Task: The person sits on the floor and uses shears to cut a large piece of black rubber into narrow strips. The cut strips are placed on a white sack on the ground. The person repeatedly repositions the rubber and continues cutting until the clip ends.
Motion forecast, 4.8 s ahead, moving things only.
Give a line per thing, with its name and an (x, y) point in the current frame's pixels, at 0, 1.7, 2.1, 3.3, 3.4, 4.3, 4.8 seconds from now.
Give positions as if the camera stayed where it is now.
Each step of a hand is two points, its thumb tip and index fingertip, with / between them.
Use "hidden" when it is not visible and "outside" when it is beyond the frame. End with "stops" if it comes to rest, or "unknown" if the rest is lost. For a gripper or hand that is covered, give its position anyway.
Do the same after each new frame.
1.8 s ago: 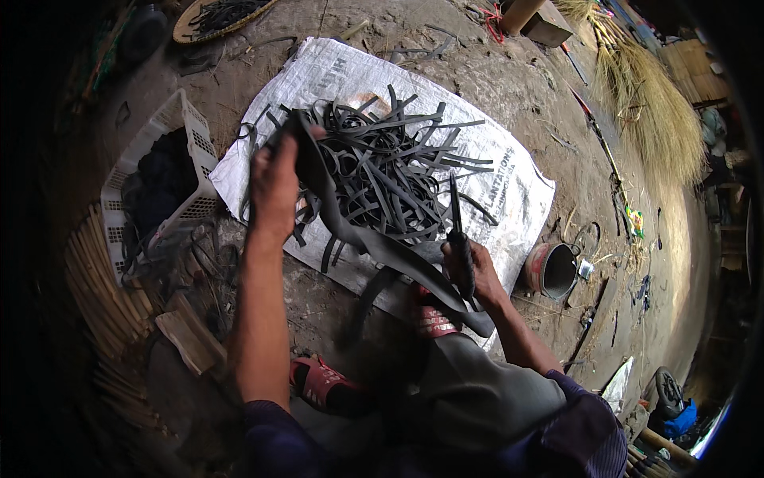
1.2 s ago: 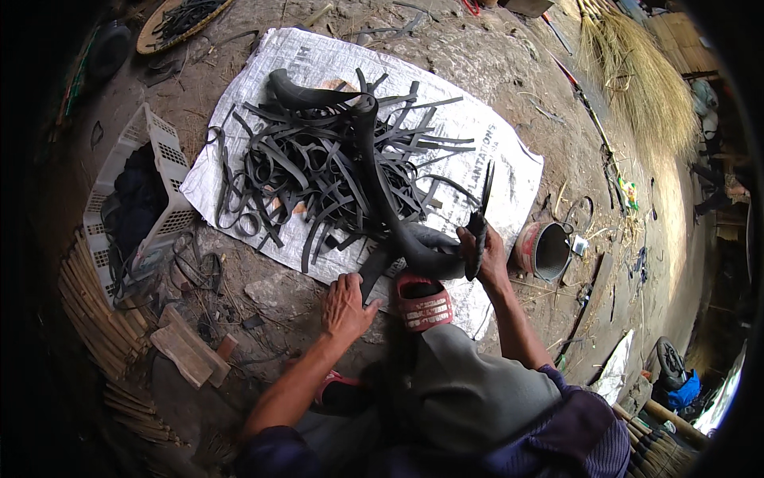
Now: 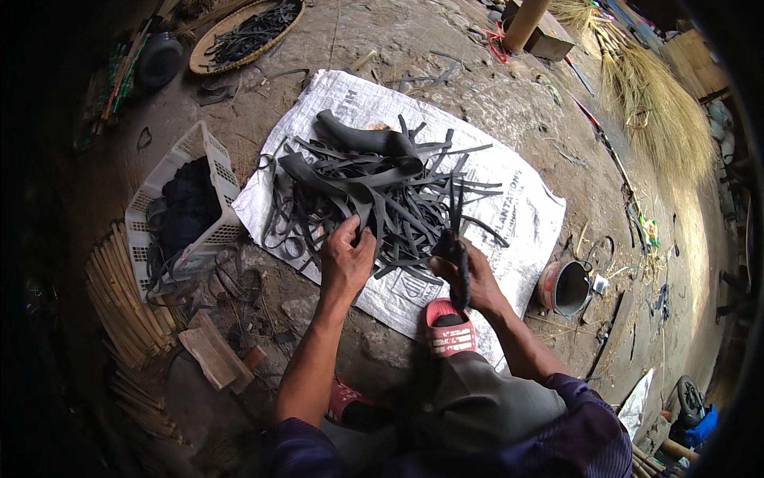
black-handled shears: (457, 246) (466, 265) (450, 282) (437, 277) stops
large black rubber sheet: (349, 189) (378, 183) (392, 185) (386, 186) (386, 186) (391, 193) (394, 195)
left hand: (366, 228)/(364, 232) (407, 217)/(408, 202) (420, 228)/(420, 211) (412, 234)/(408, 210) (415, 237)/(411, 212) (423, 245)/(417, 215) (415, 241)/(407, 210)
right hand: (430, 264)/(441, 256) (452, 273)/(457, 279) (443, 300)/(446, 297) (432, 295)/(438, 294) (432, 294)/(438, 294) (431, 293)/(439, 292) (430, 296)/(443, 301)

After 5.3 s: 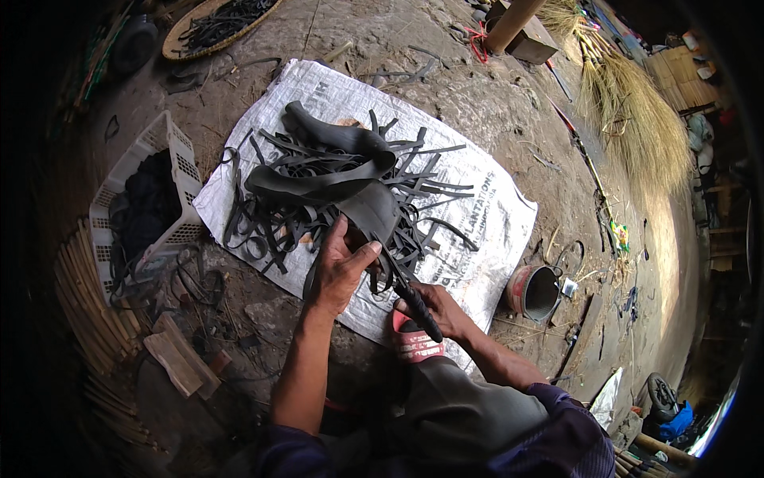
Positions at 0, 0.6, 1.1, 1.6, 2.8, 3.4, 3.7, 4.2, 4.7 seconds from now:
large black rubber sheet: (361, 195) (355, 202) (354, 203) (363, 211) (362, 214) (368, 218) (366, 221) (366, 220) (356, 215)
left hand: (382, 248)/(377, 219) (380, 252)/(372, 224) (379, 250)/(371, 231) (384, 256)/(378, 237) (370, 248)/(363, 231) (376, 255)/(370, 236) (374, 254)/(368, 232) (372, 254)/(366, 232) (366, 249)/(360, 235)

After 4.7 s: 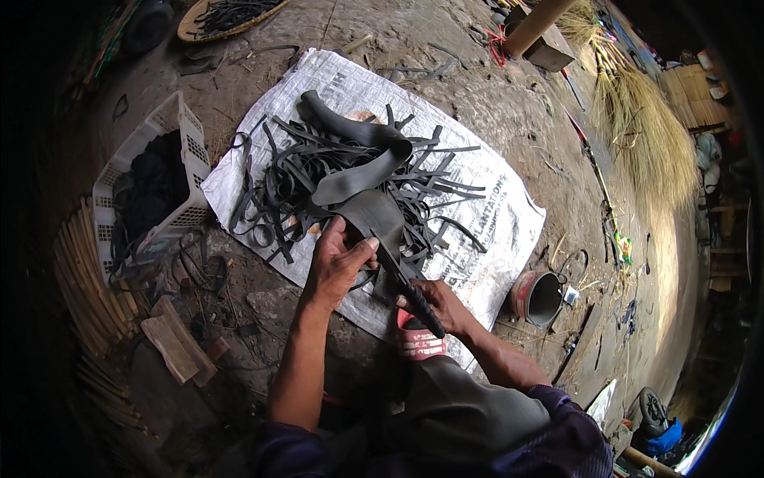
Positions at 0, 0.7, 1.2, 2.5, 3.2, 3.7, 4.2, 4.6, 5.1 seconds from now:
black-handled shears: (403, 284) (402, 284) (402, 276) (402, 276) (401, 272) stops
large black rubber sheet: (370, 208) (373, 205) (387, 212) (377, 195) (375, 189) (390, 192) (384, 182) (378, 180) (373, 178)
left hand: (378, 243)/(372, 229) (375, 239)/(368, 218) (379, 241)/(375, 209) (379, 235)/(369, 201) (376, 232)/(361, 192) (383, 235)/(366, 189) (375, 225)/(356, 180) stops
right hand: (396, 303)/(403, 297) (394, 298)/(403, 297) (394, 294)/(400, 288) (390, 293)/(400, 282) (391, 293)/(401, 285) (391, 287)/(405, 277) (391, 290)/(404, 279) (389, 289)/(399, 277) (389, 289)/(398, 275)

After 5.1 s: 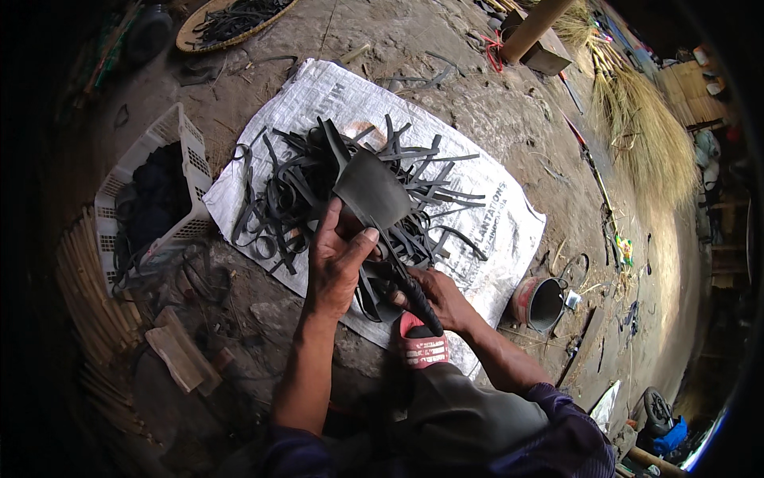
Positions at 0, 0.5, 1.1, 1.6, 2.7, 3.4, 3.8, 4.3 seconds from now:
large black rubber sheet: (374, 191) (380, 201) (376, 200) (380, 210) (383, 219) (381, 222) (374, 222) (367, 218)
left hand: (375, 236)/(356, 193) (378, 239)/(364, 199) (373, 237)/(357, 200) (376, 241)/(365, 206) (376, 244)/(362, 209) (380, 247)/(370, 217) (376, 246)/(368, 218) (379, 251)/(372, 229)

